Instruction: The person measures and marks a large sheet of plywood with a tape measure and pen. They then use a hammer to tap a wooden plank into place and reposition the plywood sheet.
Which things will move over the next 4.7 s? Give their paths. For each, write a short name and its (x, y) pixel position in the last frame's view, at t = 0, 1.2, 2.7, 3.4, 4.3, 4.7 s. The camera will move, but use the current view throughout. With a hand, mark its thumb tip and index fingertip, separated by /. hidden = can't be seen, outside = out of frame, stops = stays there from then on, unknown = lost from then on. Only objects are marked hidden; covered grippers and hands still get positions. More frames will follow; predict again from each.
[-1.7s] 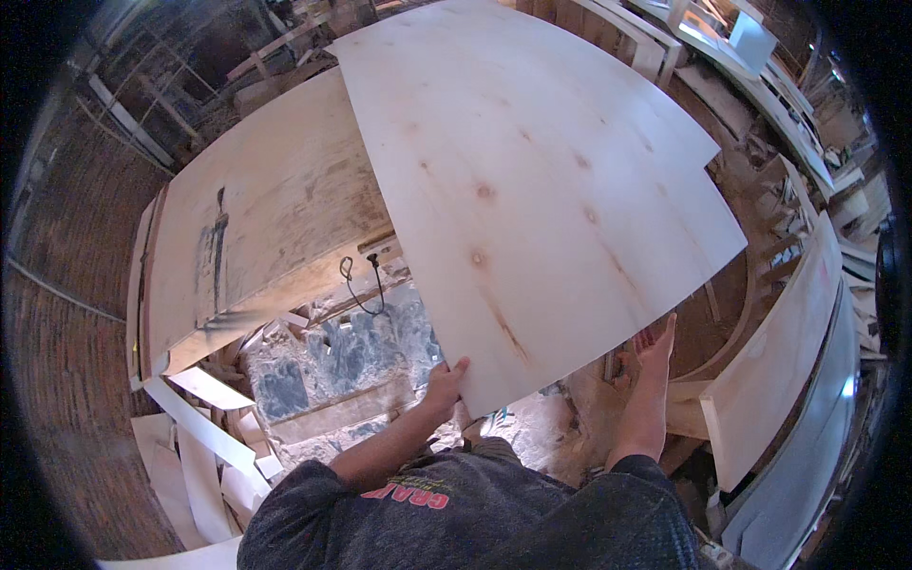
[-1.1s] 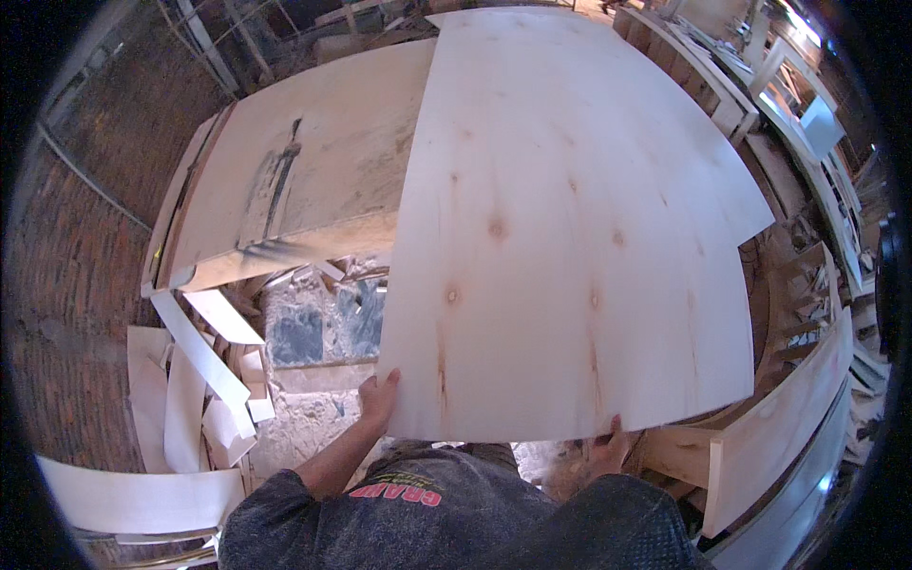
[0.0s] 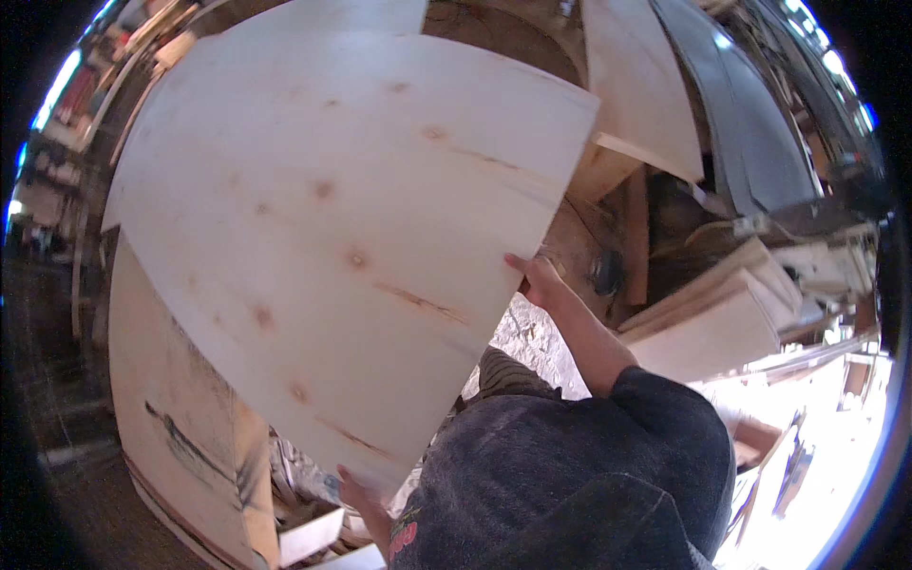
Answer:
large pale plywood sheet with knots: (321, 199) (279, 254) (276, 263) (302, 323) (339, 324) (357, 374)
left hand: (344, 461)/(349, 467) (311, 499)/(313, 505) (431, 398)/(433, 393) (421, 477)/(428, 473) (583, 398)/(585, 383) (564, 418)/(559, 407)
right hand: (513, 256)/(513, 250) (471, 324)/(468, 322) (575, 182)/(580, 175) (611, 295)/(610, 289) (606, 316)/(604, 320) (598, 342)/(589, 350)

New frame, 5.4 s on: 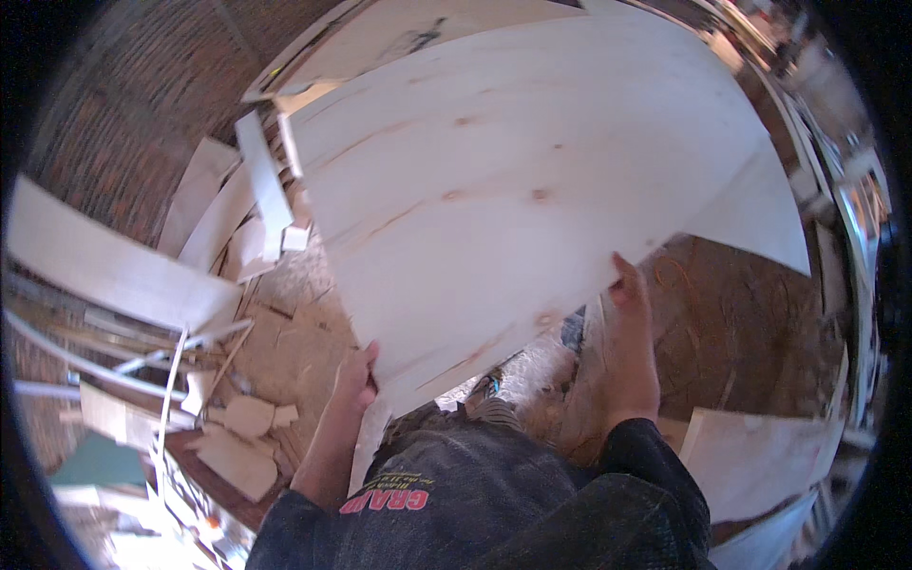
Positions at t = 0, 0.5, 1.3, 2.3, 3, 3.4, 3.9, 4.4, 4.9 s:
large pale plywood sheet with knots: (530, 164) (511, 188) (500, 177) (446, 155) (453, 159) (447, 155) (438, 155) (429, 159) (418, 153)
left hand: (376, 343)/(386, 341) (307, 383)/(316, 396) (279, 339)/(280, 359) (220, 316)/(222, 326) (285, 310)/(296, 310) (267, 295)/(276, 295) (270, 290)/(276, 290) (258, 294)/(264, 294) (252, 276)/(257, 277)
right hand: (616, 253)/(610, 251) (562, 326)/(567, 314) (540, 354)/(540, 347) (414, 318)/(403, 321) (604, 355)/(588, 352) (612, 314)/(602, 315) (596, 327)/(587, 326) (581, 339)/(576, 340) (533, 336)/(529, 336)

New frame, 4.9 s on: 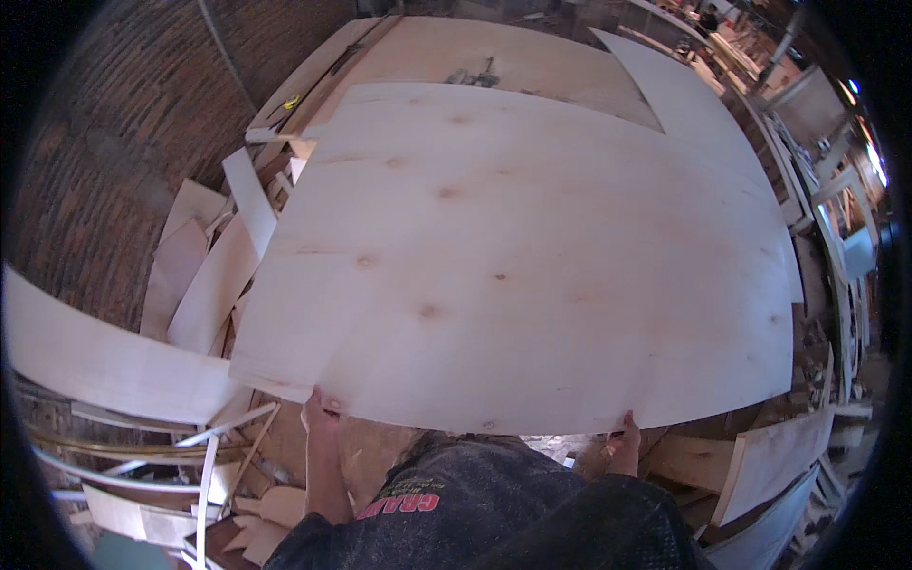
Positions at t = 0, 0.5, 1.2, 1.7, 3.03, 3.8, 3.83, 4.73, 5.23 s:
large pale plywood sheet with knots: (524, 239) (520, 234) (511, 227) (551, 237) (526, 233) (522, 232) (523, 232) (517, 224) (516, 226)
left hand: (318, 385)/(321, 383) (295, 390)/(291, 380) (297, 354)/(306, 355) (393, 372)/(410, 374) (395, 380)/(403, 378) (370, 366)/(374, 367) stops
right hand: (632, 410)/(624, 408) (638, 412)/(627, 408) (604, 398)/(598, 397) (580, 404)/(572, 401) (654, 392)/(642, 394) (663, 395)/(652, 394) (663, 395)/(652, 394) (657, 398)/(645, 397) (658, 401)/(648, 401)

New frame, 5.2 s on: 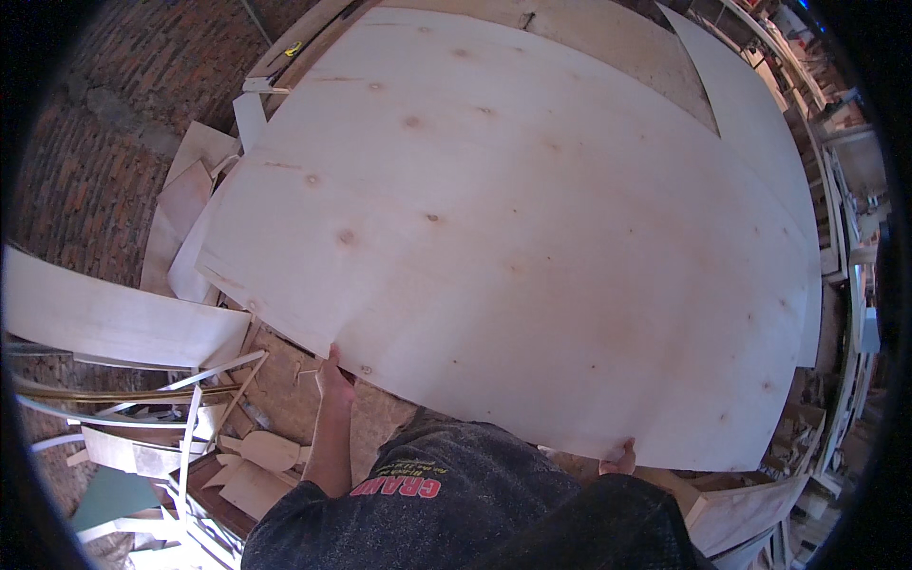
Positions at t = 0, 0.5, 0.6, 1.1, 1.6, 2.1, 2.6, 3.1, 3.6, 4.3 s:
large pale plywood sheet with knots: (520, 217) (522, 212) (520, 211) (524, 209) (524, 208) (534, 199) (564, 175) (590, 145) (577, 128) (562, 112)
left hand: (333, 345)/(340, 342) (336, 340)/(342, 337) (336, 340)/(343, 337) (338, 337)/(345, 335) (337, 335)/(342, 332) (340, 318)/(348, 318) (351, 268)/(361, 271) (371, 209)/(379, 214) (387, 207)/(396, 218) (378, 186)/(392, 188)
right hand: (633, 438)/(623, 434) (639, 431)/(628, 428) (638, 431)/(627, 428) (637, 434)/(626, 426) (638, 429)/(628, 425) (640, 419)/(630, 413) (643, 378)/(633, 369) (654, 321)/(644, 318) (647, 321)/(631, 330) (625, 286)/(613, 295)

